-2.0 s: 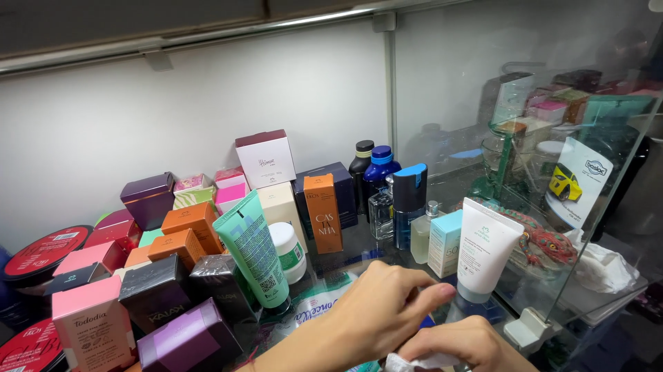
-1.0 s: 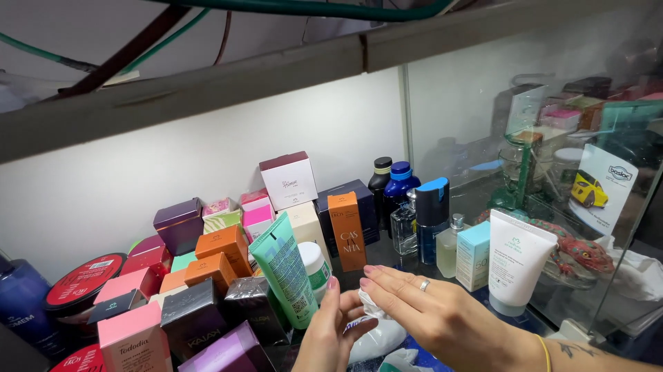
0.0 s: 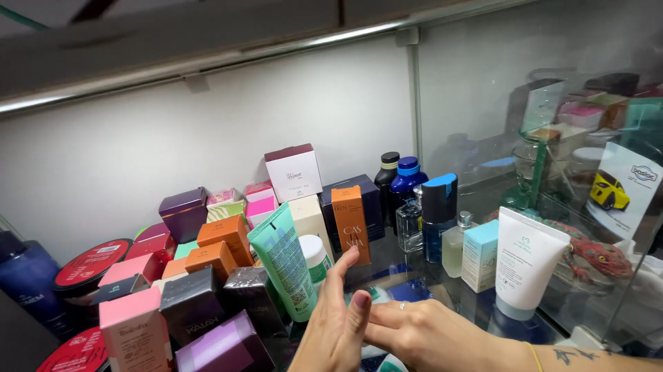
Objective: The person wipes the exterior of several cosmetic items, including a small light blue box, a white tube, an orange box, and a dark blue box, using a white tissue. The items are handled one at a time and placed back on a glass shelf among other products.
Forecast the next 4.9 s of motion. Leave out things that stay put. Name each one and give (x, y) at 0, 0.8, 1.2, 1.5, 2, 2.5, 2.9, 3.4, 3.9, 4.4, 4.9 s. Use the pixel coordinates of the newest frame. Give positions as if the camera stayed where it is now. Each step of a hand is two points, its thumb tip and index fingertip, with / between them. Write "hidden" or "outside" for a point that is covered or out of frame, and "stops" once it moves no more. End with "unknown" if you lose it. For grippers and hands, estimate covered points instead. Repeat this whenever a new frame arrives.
orange Castanha carton: (350, 224) (361, 246) (368, 258) (378, 286) (402, 303) (405, 304) (405, 295) (408, 294) (402, 299) stops
left hand: (367, 290)/(359, 250) (373, 232)/(366, 186) (352, 307)/(382, 274) (379, 312)/(385, 306) (396, 332)/(394, 319) (393, 325)/(373, 341) (398, 351)/(396, 333) (414, 355)/(379, 316) (381, 315)/(380, 323) (367, 300)/(353, 316) (372, 326)/(353, 314)
right hand: outside/(353, 336) (383, 351)/(354, 333) (381, 346)/(370, 344) (404, 323)/(407, 302) (413, 319)/(404, 285) (415, 322)/(406, 286) (436, 313)/(403, 280) (445, 302)/(408, 271) (434, 298)/(400, 277) (432, 302)/(400, 279) (429, 301)/(402, 279)

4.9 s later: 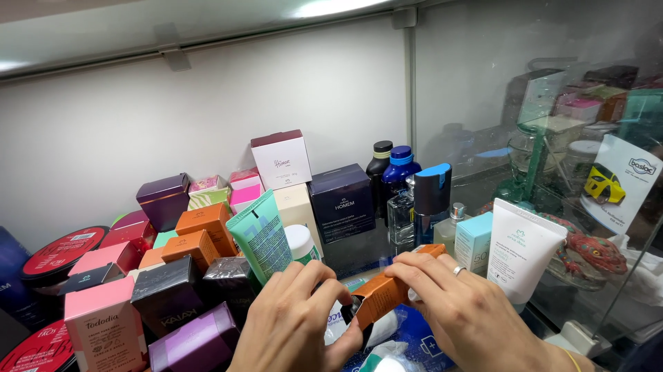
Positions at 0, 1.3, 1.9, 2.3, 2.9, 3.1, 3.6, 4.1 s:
orange Castanha carton: (385, 291) (336, 289) (363, 249) stops
orange tube with black cap: (349, 311) (326, 308) (330, 284) (329, 283) (335, 280) (323, 300) (324, 273) (318, 263)
white tissue: hidden (373, 286) (385, 297) (395, 294) (350, 266) (337, 258) (304, 311) (324, 301)
left hand: (358, 316)/(339, 303) (298, 264)/(283, 240) (322, 271)/(338, 260) (352, 285)/(356, 288) (280, 266)/(360, 265) (282, 260)/(358, 268) (265, 241)/(353, 248) (307, 257)/(337, 261)
right hand: (417, 291)/(390, 268) (378, 293)/(349, 261) (379, 300)/(367, 264) (395, 297)/(399, 295) (351, 362)/(320, 341) (388, 294)/(341, 271) (344, 351)/(309, 321) (349, 336)/(320, 327)

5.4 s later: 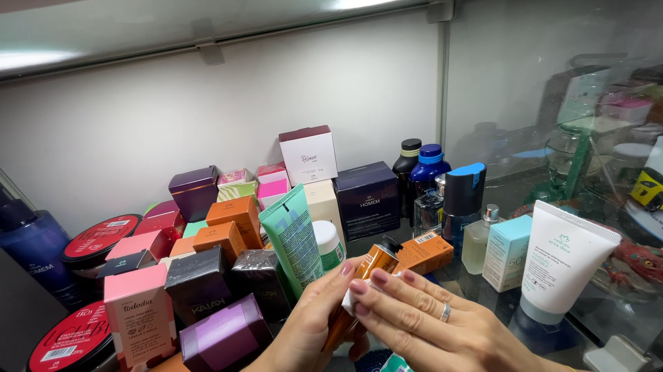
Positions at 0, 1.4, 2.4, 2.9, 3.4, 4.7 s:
orange tube with black cap: (363, 281) (369, 281) (370, 300) (376, 293) (376, 303) (376, 300)
white tissue: (352, 300) (417, 290) (415, 307) (411, 313) (413, 304) (459, 294)
left hand: (354, 262)/(385, 269) (385, 291)/(385, 263) (397, 317)/(367, 280) (396, 306)/(396, 266) (405, 320)/(384, 286) (404, 320)/(364, 236)
right hand: (392, 340)/(358, 307) (436, 296)/(404, 277) (438, 302)/(408, 291) (428, 316)/(400, 306) (436, 312)/(418, 320) (408, 295)/(391, 262)

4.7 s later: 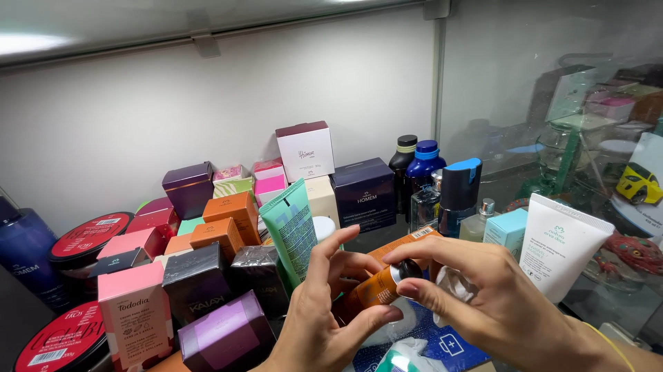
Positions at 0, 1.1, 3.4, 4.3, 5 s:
orange Castanha carton: (404, 246) (421, 261) (389, 265) (379, 252) (379, 250)
orange tube with black cap: (373, 292) (423, 273) hidden (387, 262) hidden
white tissue: (455, 284) (514, 319) hidden hidden hidden
left hand: (400, 312)/(359, 229) (411, 348)/(432, 314) (385, 287)/(369, 295) (354, 259)/(350, 285) (375, 276)/(366, 255)
right hand: (405, 286)/(388, 255) (450, 293)/(454, 267) unknown

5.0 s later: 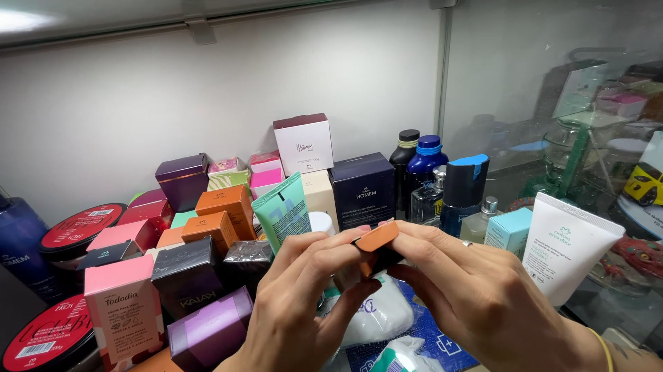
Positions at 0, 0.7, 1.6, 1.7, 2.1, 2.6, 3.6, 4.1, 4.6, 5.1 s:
orange Castanha carton: (377, 251) (363, 267) (359, 276) (360, 276) (353, 278) (358, 283) (349, 269) (354, 278) (378, 283) (367, 297)
white tissue: hidden hidden hidden hidden hidden hidden hidden (365, 276) (392, 303) (361, 241)
left hand: (372, 277)/(364, 255) (352, 263)/(332, 213) (348, 255)/(360, 234) (348, 254)/(361, 235) (337, 252)/(345, 242) (345, 255)/(356, 241) (348, 273)/(343, 245) (333, 258)/(355, 241) (368, 293)/(362, 256) (347, 272)/(363, 242)
right hand: (403, 272)/(389, 237) (396, 279)/(381, 225) (392, 282)/(378, 231) (393, 282)/(376, 231) (394, 282)/(366, 238) (394, 282)/(368, 240) (365, 368)/(353, 359) (411, 322)/(370, 306) outside/(355, 355) (405, 300)/(364, 271)

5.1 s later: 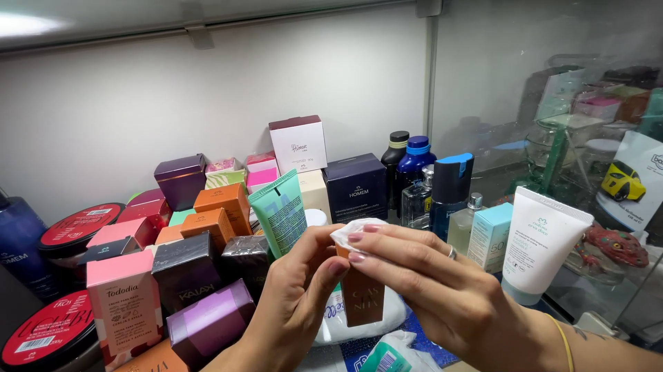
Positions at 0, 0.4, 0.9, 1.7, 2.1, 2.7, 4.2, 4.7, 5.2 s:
orange Castanha carton: (362, 286) (357, 275) (354, 265) (364, 269) (353, 255) (386, 234) (436, 209) stops
white tissue: (355, 231) (375, 242) (416, 322) (407, 291) (428, 325) (387, 331) (387, 340) (390, 339) (383, 334)
dark blue Homem box: (355, 188) (355, 188) (355, 188) (355, 188) (355, 188) (355, 188) (371, 177) (380, 184) (396, 199)
left hand: (342, 261)/(358, 236) (343, 253)/(345, 209) (335, 248)/(333, 207) (367, 281)/(348, 236) (358, 271)/(338, 229) (390, 240)/(380, 202) (376, 211)/(378, 167) (359, 213)/(372, 187) (386, 211)/(380, 193)
right hand: (397, 286)/(359, 259) (395, 279)/(370, 241) (439, 328)/(407, 303) (395, 288)/(374, 258) (434, 323)/(401, 298) (422, 367)/(379, 328) (419, 361)/(377, 336) stops

